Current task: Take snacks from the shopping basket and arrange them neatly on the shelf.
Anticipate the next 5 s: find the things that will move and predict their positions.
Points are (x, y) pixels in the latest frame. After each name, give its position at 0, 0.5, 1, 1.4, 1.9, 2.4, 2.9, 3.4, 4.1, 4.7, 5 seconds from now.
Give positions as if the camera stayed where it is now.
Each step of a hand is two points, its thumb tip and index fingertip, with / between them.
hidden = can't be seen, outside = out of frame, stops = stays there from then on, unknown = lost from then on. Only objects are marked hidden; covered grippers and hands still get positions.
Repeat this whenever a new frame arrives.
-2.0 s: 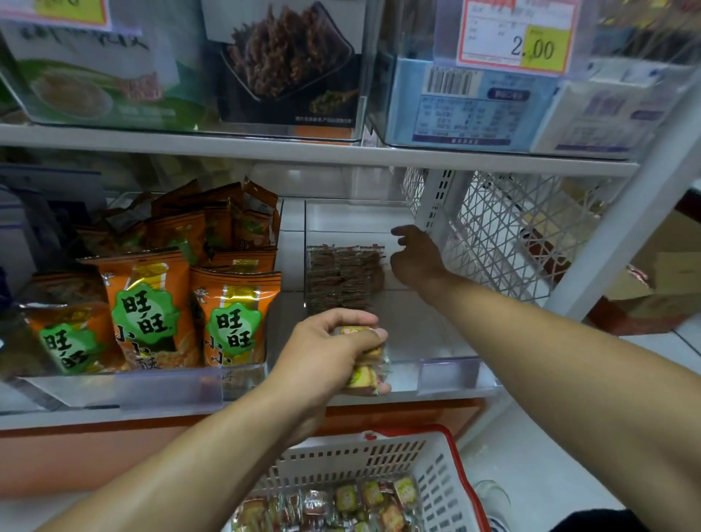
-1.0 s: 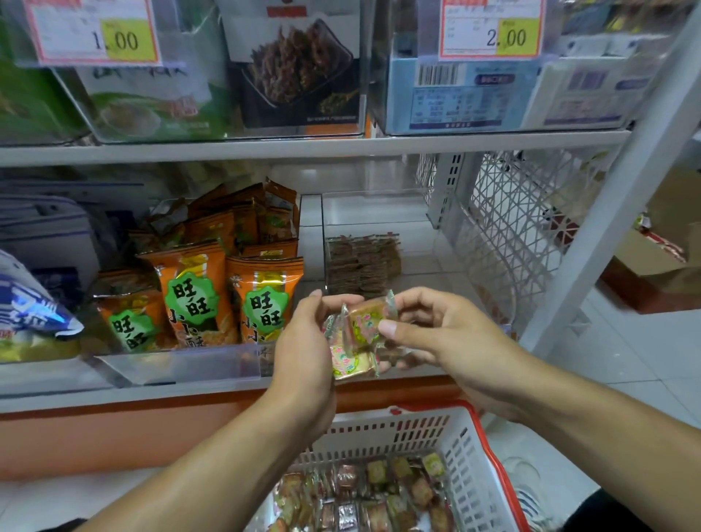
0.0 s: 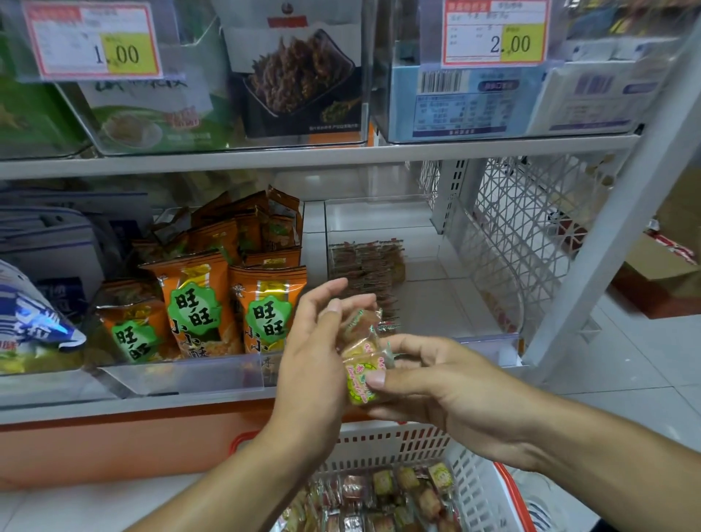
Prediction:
bunch of small wrapped snack cubes: (364, 362) (394, 373) (368, 339) (371, 321) (372, 352) (423, 270) (405, 266) (402, 272) hidden hidden hidden
left hand: (338, 303)/(350, 279) (339, 321)/(317, 263) (340, 327)/(333, 302) (331, 322)/(328, 305) (351, 308)/(393, 325) (416, 341)/(409, 296) (424, 400)/(412, 311) (426, 397)/(414, 310) (411, 434)/(401, 347) outside/(329, 528) outside
right hand: (366, 385)/(354, 361) (403, 405)/(385, 365) (372, 357)/(347, 350) (378, 328)/(358, 303) (371, 372)/(363, 285) (415, 287)/(418, 257) (395, 285)/(407, 256) (393, 289)/(415, 256) (409, 357)/(404, 312) outside/(416, 504) outside

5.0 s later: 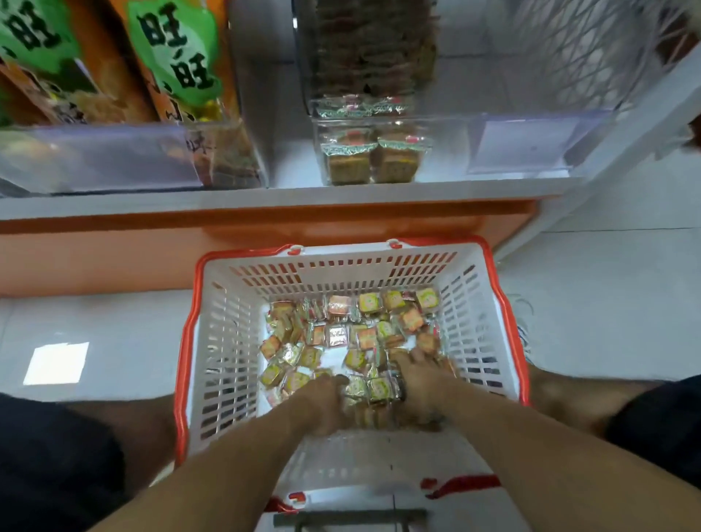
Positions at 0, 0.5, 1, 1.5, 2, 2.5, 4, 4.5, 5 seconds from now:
bunch of small wrapped snack cubes: hidden hidden (386, 381) (389, 315) (458, 5) (454, 14) (394, 23) (426, 110) (444, 102)
bunch of yellow-label wrapped snack cubes: hidden hidden (364, 380) (338, 339) (377, 162) (398, 121) (280, 63) (305, 105) (335, 101)
left hand: (350, 419)/(344, 387) (384, 397)/(362, 366) (359, 391)/(362, 374) (345, 334)/(346, 330) (368, 177)/(413, 89) (423, 141)/(409, 130) (366, 49)/(356, 44) (391, 110)/(375, 96) (403, 87)/(405, 84)
right hand: (406, 408)/(397, 351) (400, 401)/(382, 349) (399, 383)/(382, 364) (391, 331)/(374, 318) (444, 70)/outside (441, 49)/outside (410, 58)/(366, 40) (444, 167)/(431, 60) (451, 166)/(424, 63)

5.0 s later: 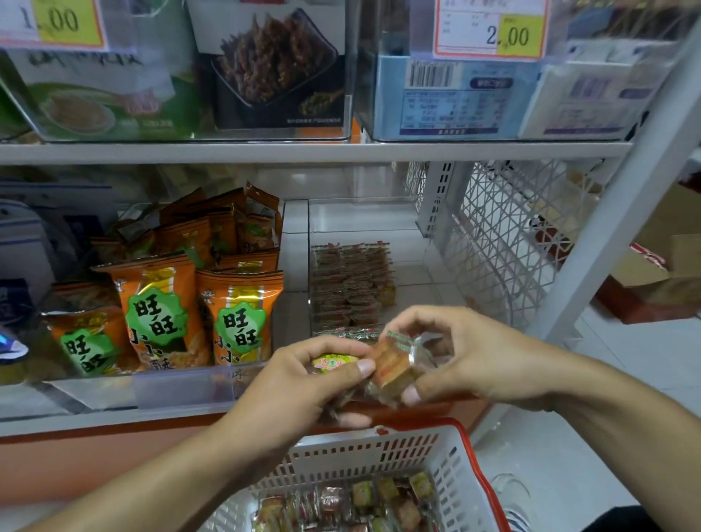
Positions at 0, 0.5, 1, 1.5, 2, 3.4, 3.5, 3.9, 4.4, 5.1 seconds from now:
bunch of small wrapped snack cubes: (396, 365) (392, 297) (393, 302) hidden hidden hidden hidden hidden hidden hidden
bunch of yellow-label wrapped snack cubes: (335, 367) (351, 358) (359, 371) (361, 346) (376, 359) (399, 315) (399, 320) hidden hidden hidden
left hand: (372, 366)/(374, 352) (377, 352)/(379, 339) (355, 348)/(378, 342) (370, 362)/(361, 290) (346, 410)/(369, 310) (389, 437)/(396, 374) (389, 439)/(395, 374) (377, 438)/(391, 402) outside outside
right hand: (405, 404)/(383, 344) (391, 311)/(384, 292) (393, 307)/(399, 277) (376, 311)/(374, 300) (389, 362)/(397, 335) (408, 327)/(410, 305) (409, 329)/(410, 319) (413, 302)/(407, 291) outside outside

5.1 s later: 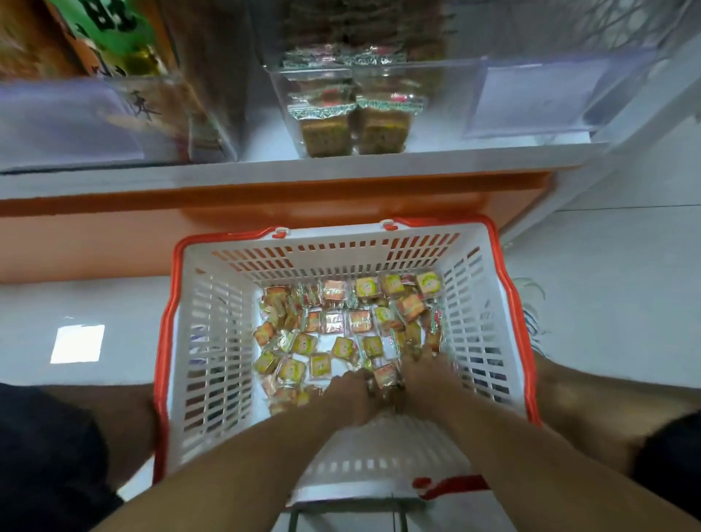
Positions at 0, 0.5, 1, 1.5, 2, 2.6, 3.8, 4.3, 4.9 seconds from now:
bunch of small wrapped snack cubes: hidden hidden (405, 281) outside outside outside outside outside (436, 57)
bunch of yellow-label wrapped snack cubes: hidden hidden (341, 294) (325, 170) (283, 161) (259, 135) (265, 76) (315, 75) (328, 115)
left hand: (386, 402)/(373, 385) (376, 403)/(378, 395) (378, 277)/(374, 285) (334, 92)/(433, 15) outside/(375, 47) outside/(366, 26) outside outside outside
right hand: (401, 391)/(409, 352) (408, 373)/(413, 369) (402, 315)/(401, 268) outside outside (443, 38)/outside outside outside (440, 76)/(446, 50)

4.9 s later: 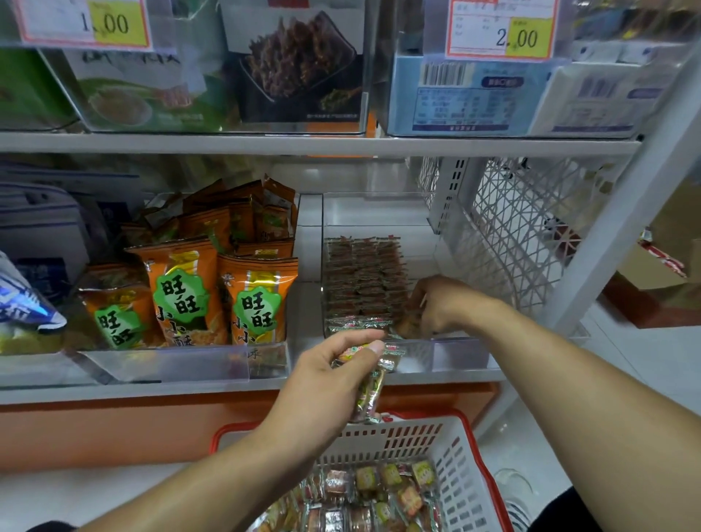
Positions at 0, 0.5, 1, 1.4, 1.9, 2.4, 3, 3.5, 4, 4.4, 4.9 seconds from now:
bunch of yellow-label wrapped snack cubes: (366, 378) (367, 386) (363, 381) (358, 373) (358, 369) (376, 333) (378, 354) (378, 360) (435, 300) (417, 339) (414, 344)
single yellow-label wrapped snack cube: hidden hidden hidden hidden hidden hidden hidden hidden (353, 345) (357, 353) (365, 355)
left hand: (381, 336)/(386, 327) (381, 339)/(388, 331) (379, 332)/(384, 323) (337, 346)/(384, 331) (367, 343)/(367, 304) (365, 382)/(355, 294) (349, 328)/(371, 323) (364, 336)/(360, 322) (344, 344)/(346, 311) (349, 348)/(352, 317) (352, 342)/(354, 313)
right hand: (413, 331)/(415, 317) (424, 329)/(426, 323) (418, 335)/(425, 332) (424, 334)/(432, 333) (366, 331)/(363, 331) (409, 316)/(383, 302) (404, 357)/(372, 333) (399, 363)/(383, 342) (449, 321)/(436, 290) (426, 333)/(413, 320) (433, 333)/(420, 334)

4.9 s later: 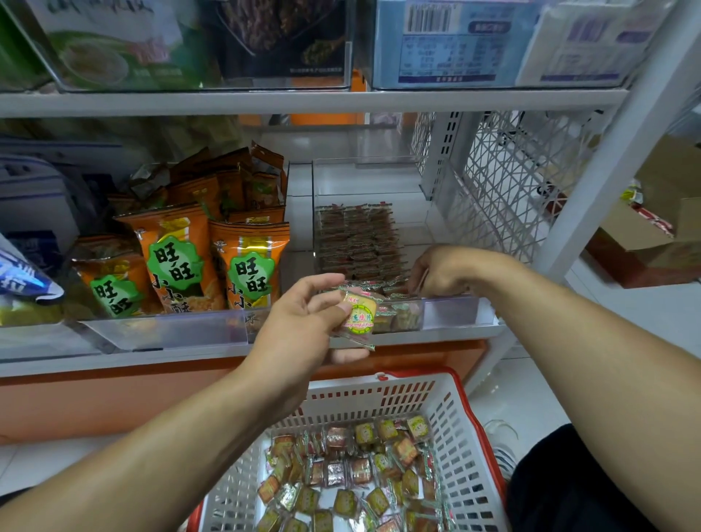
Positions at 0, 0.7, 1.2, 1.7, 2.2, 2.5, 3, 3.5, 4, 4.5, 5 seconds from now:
single yellow-label wrapped snack cube: (358, 314) (421, 250) (407, 258) (396, 257) (397, 262) (402, 261) (409, 230) (403, 220) stops
left hand: (345, 302)/(346, 275) (391, 332)/(389, 265) (387, 353)/(391, 282) (387, 351)/(390, 280) (389, 349)/(391, 279) (389, 350)/(390, 280) (397, 342)/(400, 276) (398, 336)/(403, 273) (401, 337)/(404, 272) (380, 357)/(383, 280) (335, 488)/(347, 445)
right hand: (425, 294)/(412, 295) (416, 262)/(413, 243) (400, 272)/(393, 258) (391, 266)/(389, 241) (396, 259)/(400, 254) (407, 257)/(398, 262) (424, 226)/(423, 222) (410, 212)/(412, 203) (399, 217)/(412, 223) (382, 254)/(386, 242) (424, 512)/(414, 499)

